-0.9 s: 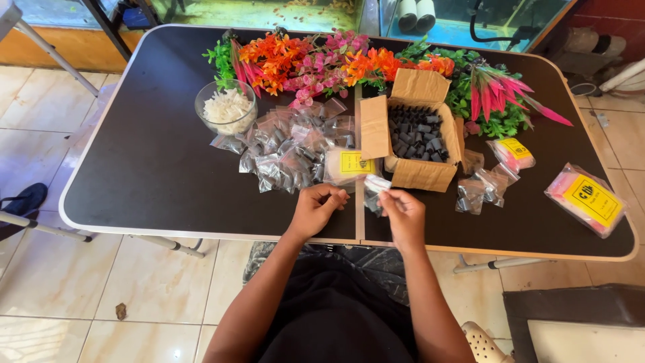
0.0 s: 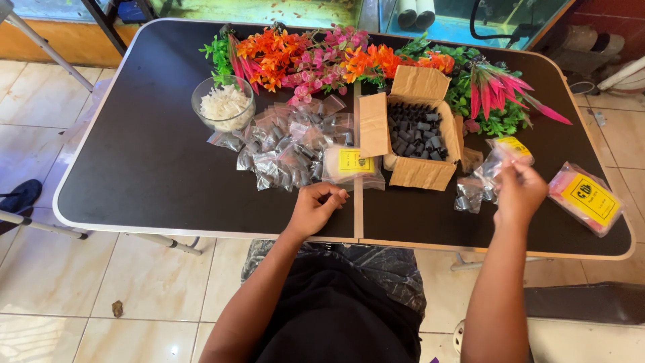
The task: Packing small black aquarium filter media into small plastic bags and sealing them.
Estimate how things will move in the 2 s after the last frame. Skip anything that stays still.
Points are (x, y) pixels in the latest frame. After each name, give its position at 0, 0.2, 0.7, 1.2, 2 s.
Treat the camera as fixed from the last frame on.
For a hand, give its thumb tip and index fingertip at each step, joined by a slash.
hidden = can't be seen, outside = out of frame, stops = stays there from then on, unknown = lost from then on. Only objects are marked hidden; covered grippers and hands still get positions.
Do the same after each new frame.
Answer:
small clear bag of black filter media: (494, 169) (499, 157) (490, 152) (484, 153) (484, 153)
left hand: (344, 191)/(345, 201) (344, 192)/(345, 201) (344, 190)/(345, 202) (345, 187)/(348, 191) (337, 189)/(343, 175)
right hand: (505, 161)/(506, 158) (510, 150)/(512, 149) (507, 158)/(508, 155) (382, 189)/(381, 189) (358, 188)/(351, 176)

